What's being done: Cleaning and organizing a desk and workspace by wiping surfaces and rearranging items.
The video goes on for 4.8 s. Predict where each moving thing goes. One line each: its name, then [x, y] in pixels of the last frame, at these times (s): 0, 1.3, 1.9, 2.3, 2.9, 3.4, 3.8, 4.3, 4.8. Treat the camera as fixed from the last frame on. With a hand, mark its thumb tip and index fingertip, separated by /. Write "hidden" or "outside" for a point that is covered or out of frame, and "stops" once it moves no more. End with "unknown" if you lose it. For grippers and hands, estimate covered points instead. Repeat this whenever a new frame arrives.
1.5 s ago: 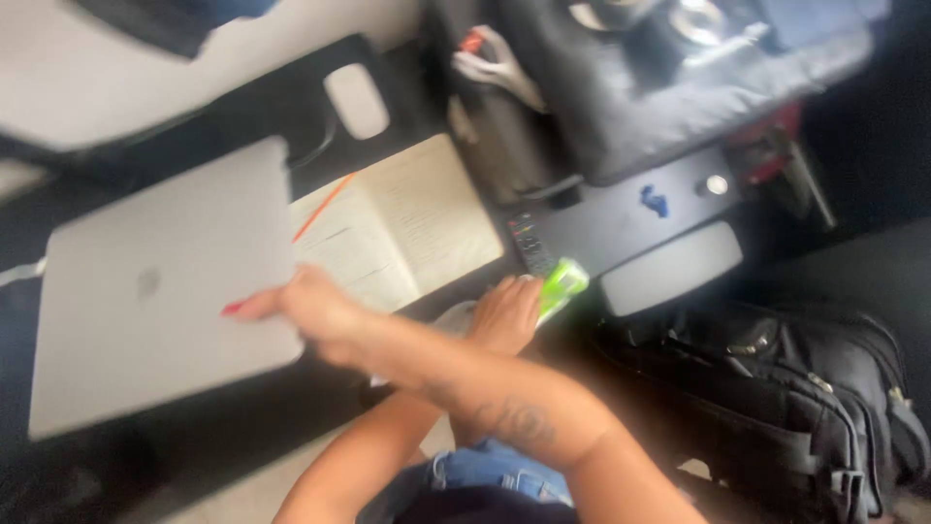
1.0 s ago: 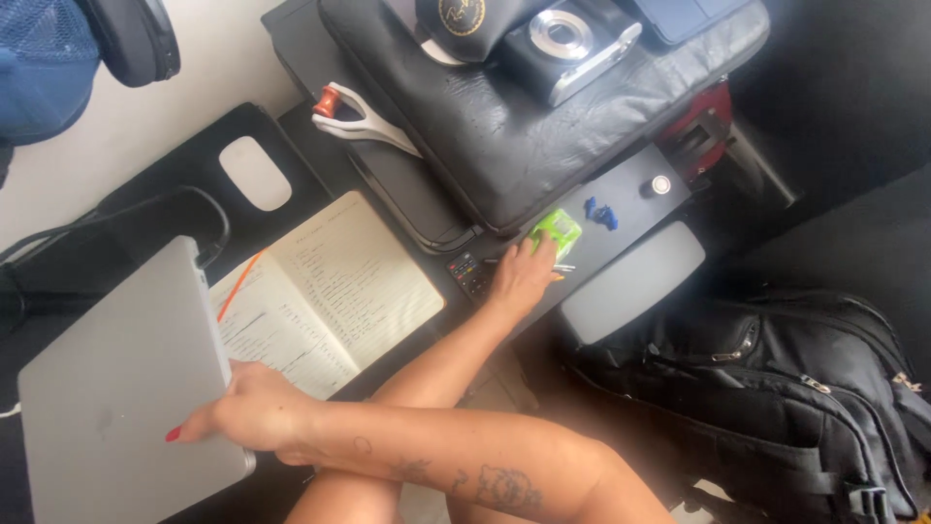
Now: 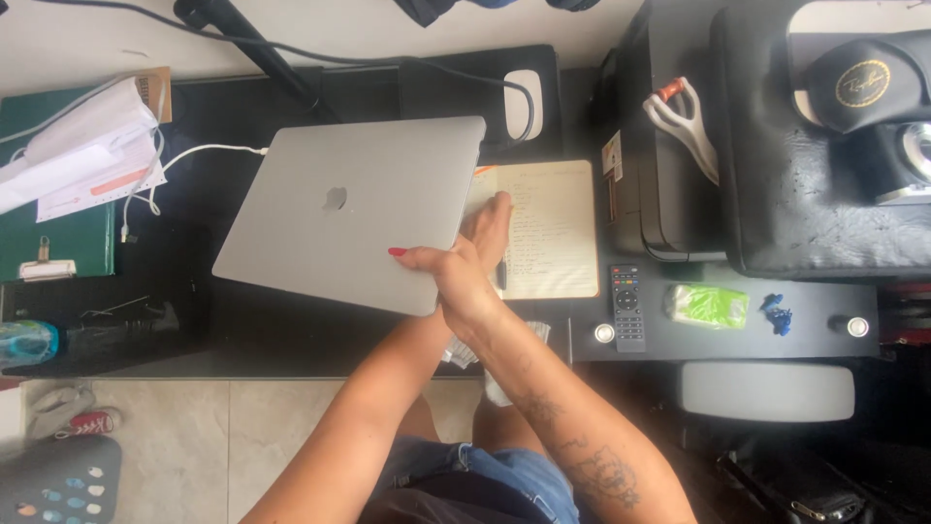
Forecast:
silver laptop: [349, 211] [401, 111] [519, 109] [487, 111] [337, 176] [313, 182] [326, 181] [323, 187] [331, 183]
black and clear pen: [502, 262] [461, 238] stops
grey cleaning cloth: [502, 357] [283, 261] [181, 123] [312, 194] [69, 320] [257, 364] [157, 243] [138, 162] [157, 273]
left hand: [504, 214]/[503, 212] [330, 281]/[335, 257] [249, 152]/[236, 118] [347, 190]/[353, 170] [126, 328]/[103, 308] [291, 364]/[301, 347] [209, 255]/[193, 231] [184, 165]/[165, 141] [202, 275]/[190, 251]
right hand: [407, 255]/[396, 238] [390, 138]/[409, 132] [619, 108]/[623, 94] [611, 118]/[617, 97] [290, 235]/[330, 205] [317, 223]/[322, 211] [334, 197]/[345, 199] [349, 178]/[369, 185] [356, 175]/[380, 193]

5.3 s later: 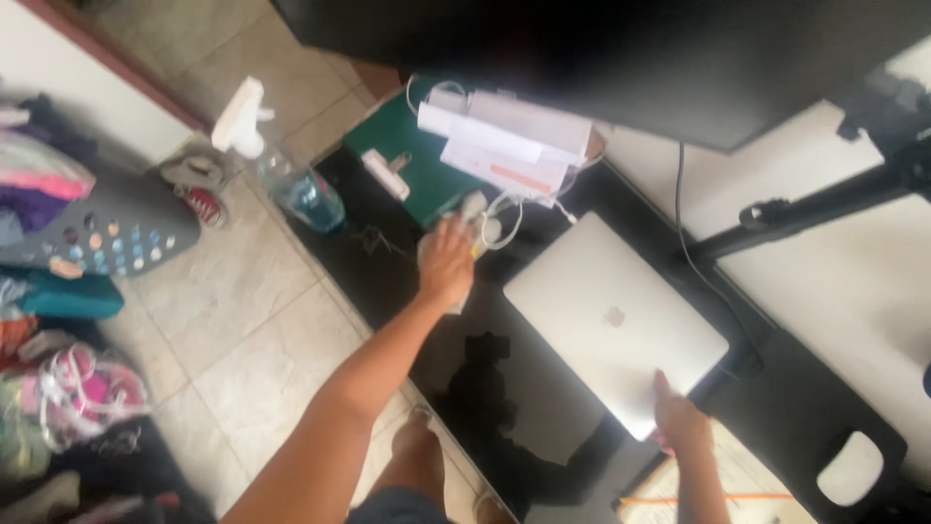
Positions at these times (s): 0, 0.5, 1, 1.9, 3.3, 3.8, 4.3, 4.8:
grey cleaning cloth: [463, 240] [407, 275] [419, 269] [402, 319] stops
stack of white papers: [506, 141] [487, 140] [486, 139] [468, 231] [481, 255] [456, 272] [468, 251] [566, 341]
left hand: [471, 254]/[469, 226] [411, 297]/[410, 268] [428, 284]/[432, 254] [435, 242]/[425, 267] [455, 252]/[455, 236] [449, 261]/[452, 256] [433, 265]/[446, 249] [514, 338]/[527, 329]
right hand: [659, 372]/[656, 418] [471, 179]/[484, 109] [488, 136]/[483, 135] [512, 273]/[536, 275] [506, 333]/[567, 255] [411, 337]/[483, 262] [507, 289]/[520, 275] [574, 372]/[630, 375]

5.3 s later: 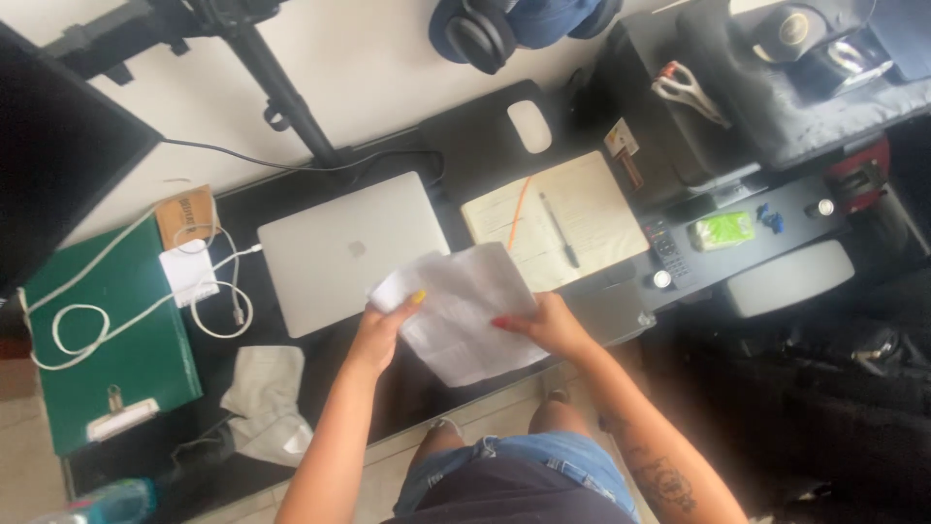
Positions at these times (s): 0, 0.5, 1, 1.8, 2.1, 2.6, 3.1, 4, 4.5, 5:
stack of white papers: [463, 313] [606, 297] [589, 254] [915, 105] outside outside outside outside outside hidden
left hand: [420, 303]/[419, 282] [557, 280]/[563, 263] [557, 250]/[552, 240] [828, 120]/[812, 111] outside outside outside outside [896, 108]/[890, 58] [400, 344]/[387, 337]
right hand: [499, 322]/[498, 312] [599, 275]/[574, 280] [609, 237]/[591, 237] [922, 147]/[926, 121] outside outside outside outside unknown

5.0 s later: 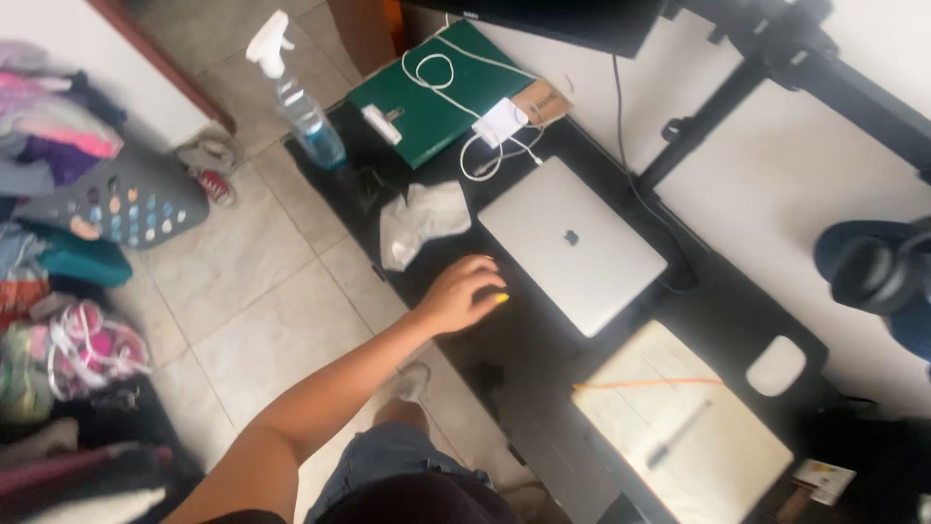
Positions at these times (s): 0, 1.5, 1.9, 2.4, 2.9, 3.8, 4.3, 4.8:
small white spiral notepad: [499, 122] [465, 159] [389, 190] [491, 245] [736, 309] [720, 284] [721, 273] [733, 279]
small brown notepad: [541, 102] [532, 106] [534, 113] [583, 299] [698, 456] [767, 304] [778, 291] [769, 295]
left hand: [498, 299]/[500, 285] [457, 142]/[448, 131] [381, 178]/[374, 166] [483, 235]/[493, 228] [743, 290]/[768, 284] [730, 293]/[762, 264] [730, 307]/[747, 270] [728, 307]/[757, 278]

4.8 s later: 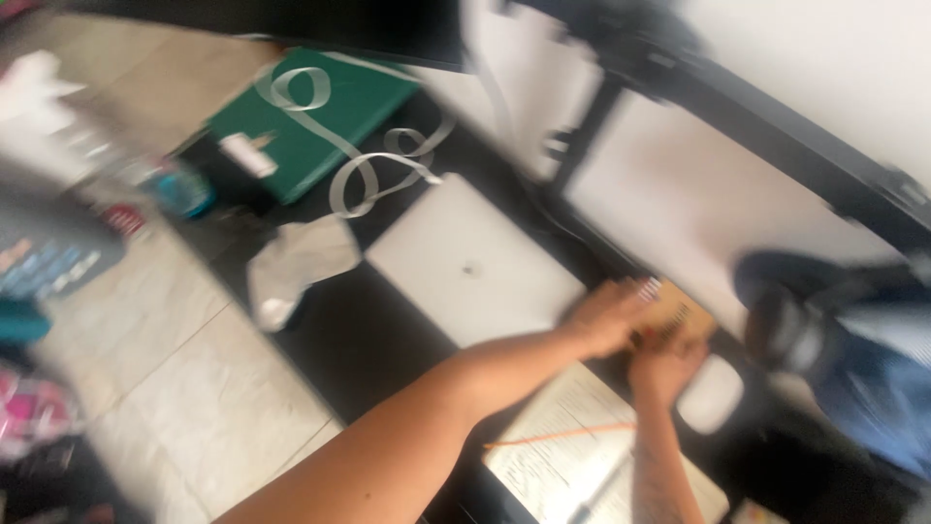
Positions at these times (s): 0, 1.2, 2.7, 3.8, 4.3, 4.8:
grey cleaning cloth: [298, 266] [328, 313] [227, 232] [335, 91] [297, 44] [194, 141]
spray bottle with blue liquid: [145, 172] [160, 166] [441, 378] stops
white charging cable: [356, 172] [356, 172] [356, 172] [329, 160] [338, 167] [371, 142]
left hand: [631, 334]/[658, 299] [292, 335]/[308, 315] [197, 236]/[209, 223] [302, 78]/[321, 79] [276, 41]/[280, 6] [159, 129]/[174, 100]
right hand: [653, 329]/[684, 320] [38, 159]/[63, 101] [227, 345]/[255, 341] [253, 103]/[259, 95] [262, 109]/[268, 102] [288, 85]/[298, 94]

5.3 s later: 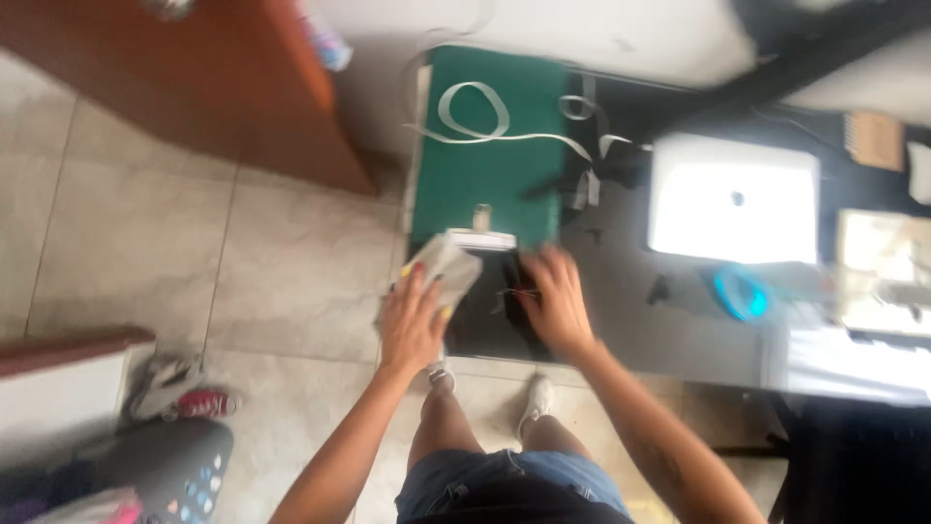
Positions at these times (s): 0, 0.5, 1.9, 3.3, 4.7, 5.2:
grey cleaning cloth: [439, 279] [598, 285] [456, 288] [671, 301] [640, 299] [640, 299]
spray bottle with blue liquid: [771, 303] [806, 283] [814, 494] outside [907, 364] [676, 334]
open notebook with orange ribbon: [884, 269] [884, 269] [884, 269] [884, 269] [918, 282] [898, 281]
left hand: [445, 310]/[440, 278] [665, 331]/[658, 299] [526, 367]/[550, 341] [926, 333]/[905, 331] [857, 363]/[840, 374] [659, 314]/[633, 362]
right hand: [534, 286]/[535, 248] [840, 317]/outside outside/[896, 523] outside outside outside

